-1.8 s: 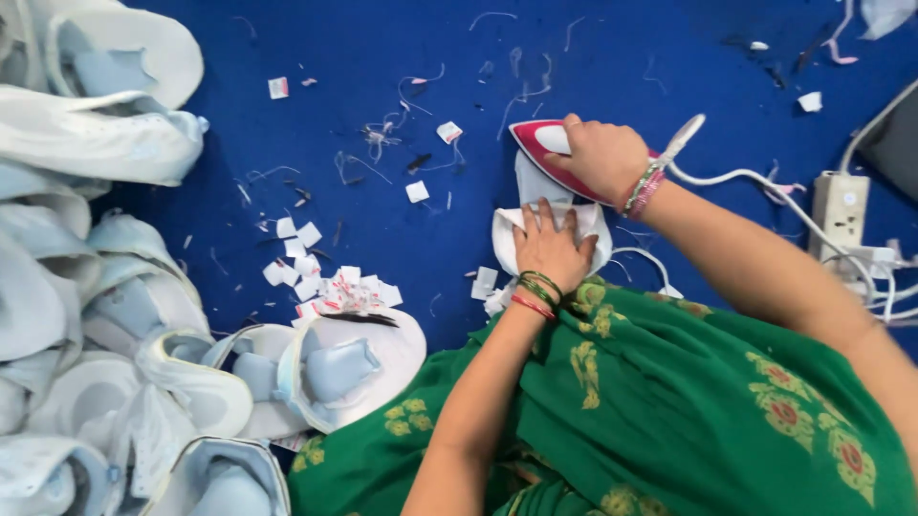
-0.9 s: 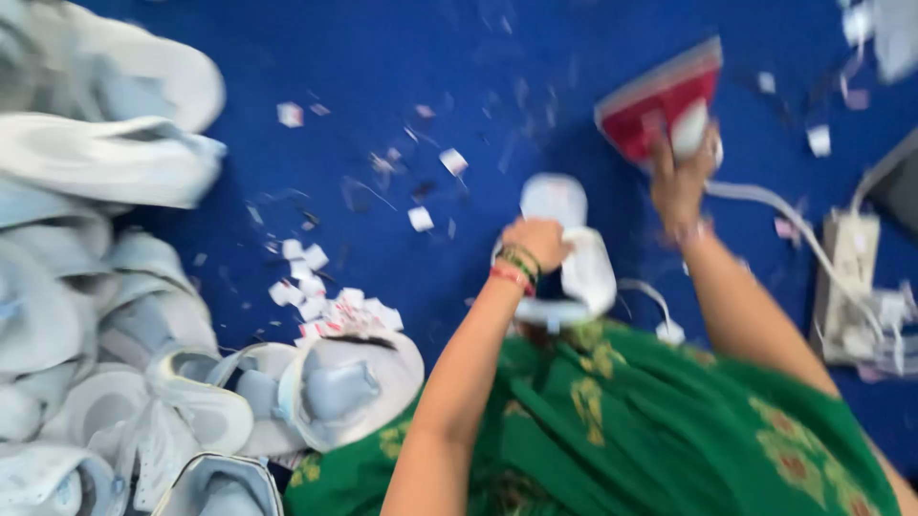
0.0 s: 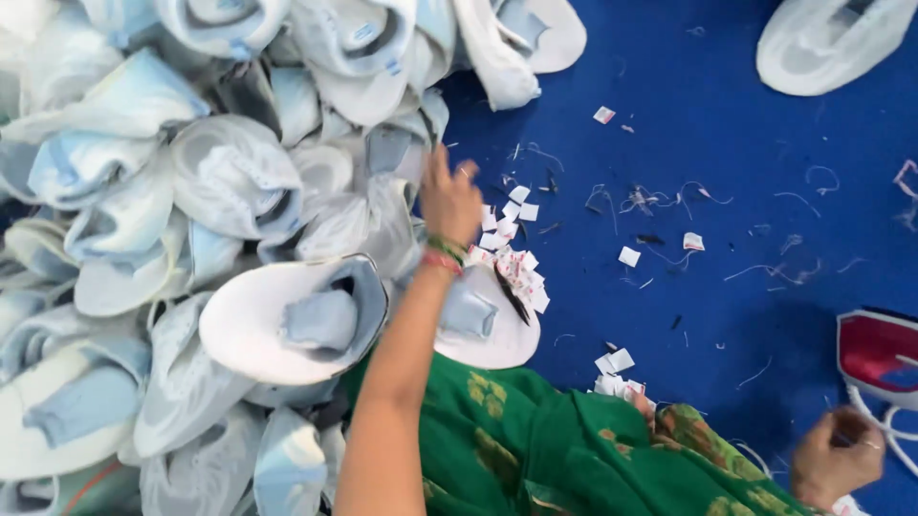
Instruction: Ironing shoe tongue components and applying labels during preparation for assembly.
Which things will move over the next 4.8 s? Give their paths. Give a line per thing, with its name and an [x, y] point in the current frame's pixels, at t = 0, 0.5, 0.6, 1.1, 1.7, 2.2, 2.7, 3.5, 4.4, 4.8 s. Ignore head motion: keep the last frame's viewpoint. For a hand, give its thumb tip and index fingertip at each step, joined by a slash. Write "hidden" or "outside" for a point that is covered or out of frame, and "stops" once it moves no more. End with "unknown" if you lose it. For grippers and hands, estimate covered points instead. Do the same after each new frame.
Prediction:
white shoe upper with blue tongue: hidden hidden hidden [389, 142] [715, 289] [738, 307] [721, 289] [734, 268] [685, 356] [680, 358]
small white label with red print: hidden hidden hidden hidden [726, 254] [741, 271] [739, 250] [740, 225] [728, 320] [725, 326]
left hand: [475, 196]/[474, 173] [346, 99]/[330, 97] [370, 113]/[371, 126] [385, 144]/[385, 146] [688, 249]/[707, 243] [686, 286]/[695, 252] [668, 273]/[676, 243] [715, 271]/[694, 246] [698, 353]/[714, 316] [692, 356]/[703, 337]
right hand: [832, 428]/[836, 423] [789, 392]/[788, 392] [781, 391]/[782, 391] [751, 408]/[753, 398] [735, 327]/[740, 301] [772, 342]/[758, 311] [758, 317]/[744, 296] [792, 284]/[761, 261] [640, 428]/[665, 374] [658, 417]/[668, 379]

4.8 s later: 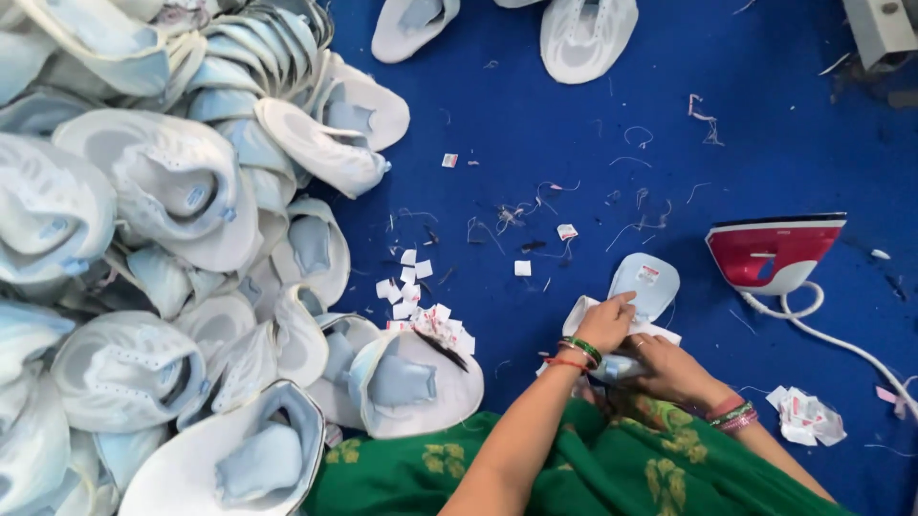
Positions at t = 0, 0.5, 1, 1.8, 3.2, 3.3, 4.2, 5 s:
red and white electric iron: [772, 254] [772, 254] [772, 254] [772, 254] [728, 238] [733, 242] [773, 279] [773, 279]
white shoe upper with blue tongue: [625, 322] [638, 329] [646, 341] [644, 343] [636, 342] [635, 349] [622, 353] [628, 347]
small white label with red print: [648, 275] [652, 284] [655, 292] [655, 292] [655, 292] [655, 292] hidden [652, 297]
left hand: [632, 316]/[635, 294] [632, 337]/[644, 322] [636, 345]/[651, 332] [634, 342]/[653, 330] [635, 309]/[640, 302] [634, 298]/[636, 292] [648, 312]/[648, 311] [649, 309]/[655, 304]
right hand: [635, 384]/[627, 345] [674, 380]/[671, 355] [845, 431]/[860, 436] [816, 416]/[846, 417] [691, 239]/[715, 221] unknown

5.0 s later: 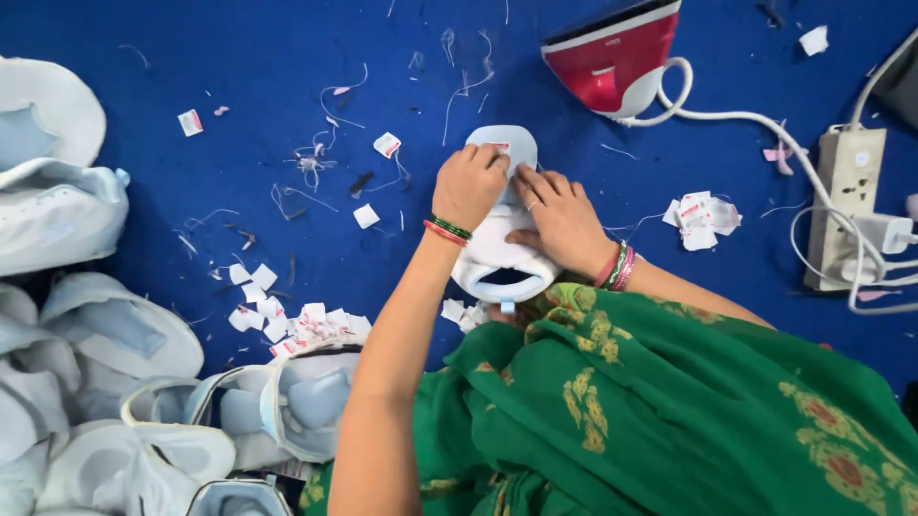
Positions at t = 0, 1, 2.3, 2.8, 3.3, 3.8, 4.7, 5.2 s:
red and white electric iron: [614, 60] [614, 60] [558, 155] [554, 25] [616, 32] [620, 39] stops
white shoe upper with blue tongue: [502, 222] [499, 222] [513, 228] [502, 213] [501, 210] [493, 210] stops
small white label with red print: [499, 149] [498, 147] hidden [494, 140] hidden hidden [353, 28] [361, 113]
left hand: [502, 166]/[505, 156] [484, 135]/[484, 127] [525, 224]/[524, 211] [496, 166]/[499, 156] [508, 143]/[509, 141] [494, 134]/[491, 129] [335, 33]/[339, 42] [257, 92]/[257, 118]
right hand: [511, 237]/[516, 182] [509, 237]/[515, 176] [511, 191]/[516, 147] [538, 14]/outside [609, 73]/[660, 32] [512, 206]/[516, 163] [514, 209]/[516, 166] [509, 209]/[511, 168]

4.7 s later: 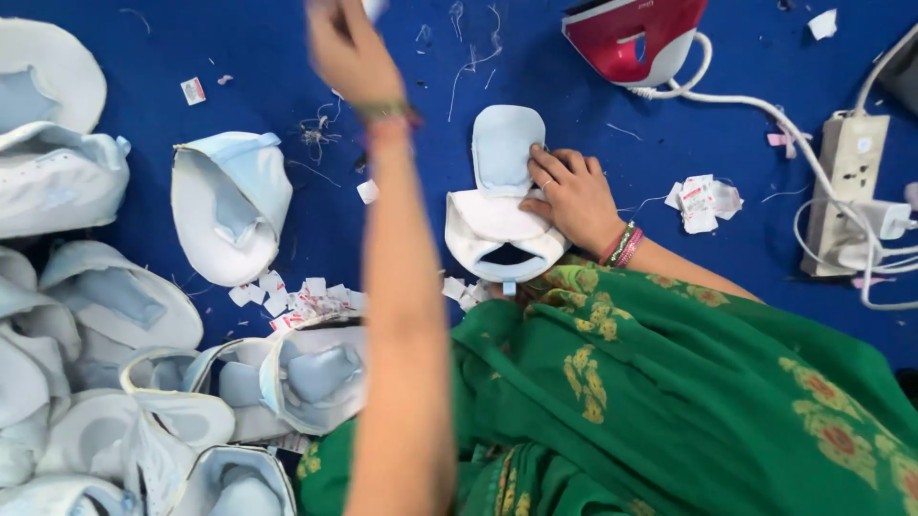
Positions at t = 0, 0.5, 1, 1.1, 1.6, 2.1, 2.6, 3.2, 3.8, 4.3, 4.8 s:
white shoe upper with blue tongue: [505, 204] [499, 205] [494, 226] [497, 235] [488, 232] [481, 226] [487, 227] [481, 223] [488, 213] [498, 210] [499, 212]
small white label with red print: [373, 7] [375, 97] [375, 97] [380, 106] [352, 173] hidden hidden hidden hidden hidden hidden
small white label with red print: [397, 119] [397, 119] [397, 119] [397, 119] [357, 175] hidden hidden hidden hidden hidden hidden
small white label with red print: hidden hidden hidden hidden hidden hidden hidden hidden hidden [400, 252] [444, 255]
left hand: [355, 11]/[358, 21] [269, 68]/[267, 94] [390, 151]/[382, 129] [392, 138]/[387, 105] [343, 182]/[343, 167] outside [460, 295]/[446, 287] [435, 302]/[431, 291] [314, 285]/[314, 276] [389, 258]/[384, 253] [439, 270]/[427, 246]
right hand: [526, 207]/[532, 163] [521, 207]/[526, 165] [505, 242]/[500, 205] [507, 251]/[503, 214] [505, 246]/[498, 212] [498, 240]/[493, 217] [492, 264]/[472, 234] [487, 261]/[467, 231] [509, 248]/[498, 230] [522, 242]/[525, 234] [522, 240]/[526, 231]

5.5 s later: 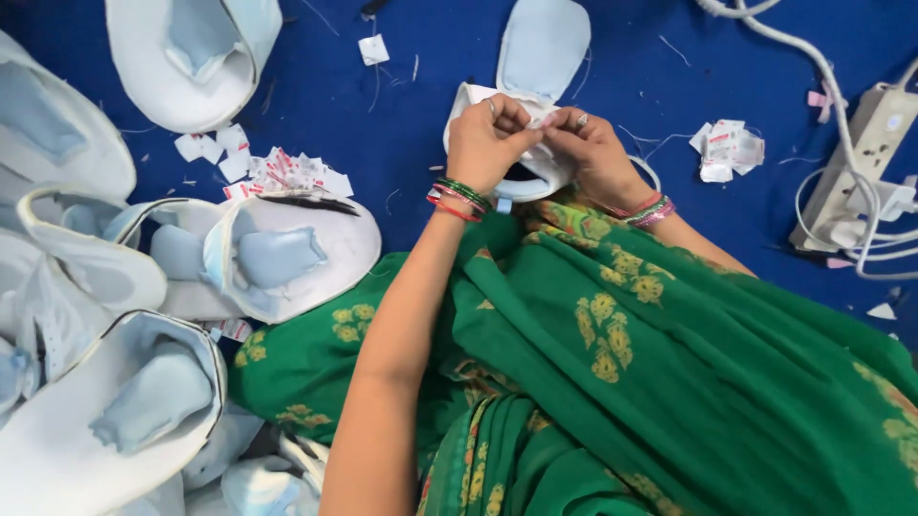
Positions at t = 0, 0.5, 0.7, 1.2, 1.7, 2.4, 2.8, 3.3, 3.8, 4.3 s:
white shoe upper with blue tongue: [516, 115] [516, 115] [516, 115] [516, 115] [516, 115] [516, 115] [516, 115] [540, 114] [569, 106] [565, 107]
left hand: [538, 131]/[525, 124] [540, 135]/[531, 134] [538, 132]/[529, 133] [532, 133]/[526, 134] [533, 136]/[529, 129] [508, 122]/[499, 121] [538, 126]/[536, 120] [356, 141]/[341, 127] [587, 139]/[583, 100] [584, 135]/[579, 101]
right hand: [554, 127]/[548, 125] [550, 123]/[547, 128] [550, 123]/[548, 131] [550, 123]/[549, 131] [550, 123]/[549, 130] [558, 130]/[560, 138] [557, 130]/[563, 140] [566, 132]/[567, 133] [743, 136]/[753, 132] [757, 128]/[774, 130]

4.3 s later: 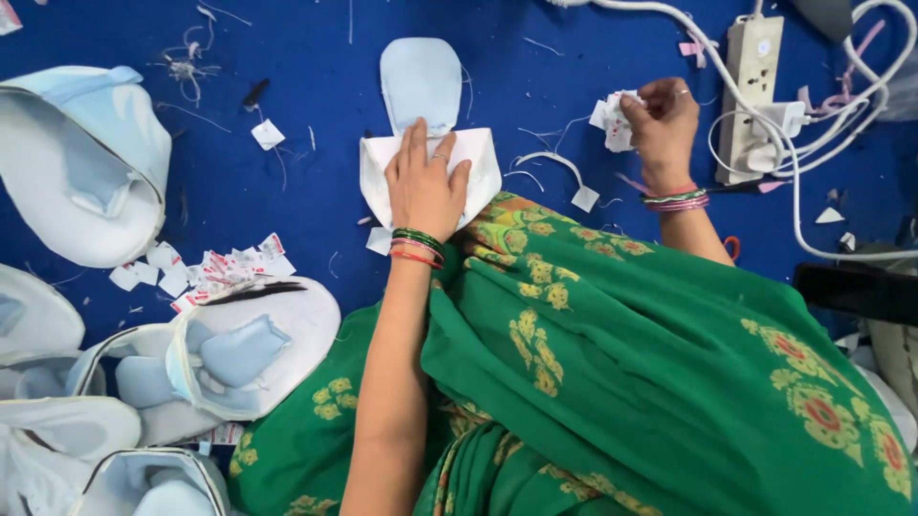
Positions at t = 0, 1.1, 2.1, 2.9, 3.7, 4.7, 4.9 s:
red and white electric iron: hidden outside [482, 1] [459, 14] outside outside outside
white shoe upper with blue tongue: [429, 151] [409, 176] [405, 173] [408, 173] hidden hidden hidden
white shoe upper with blue tongue: [83, 162] [83, 162] [83, 162] [83, 162] [83, 162] [373, 137] [375, 159]
small white label with red print: [628, 100] [394, 84] [402, 90] [402, 90] hidden hidden hidden
left hand: [463, 165]/[447, 135] [412, 145]/[397, 88] [472, 180]/[431, 135] [478, 188]/[432, 142] outside [210, 177]/[242, 141] [299, 209]/[206, 162]
right hand: [623, 98]/[639, 95] [473, 59]/[489, 38] [417, 41]/outside [412, 52]/outside outside [397, 136]/[371, 105] [403, 129]/[372, 124]

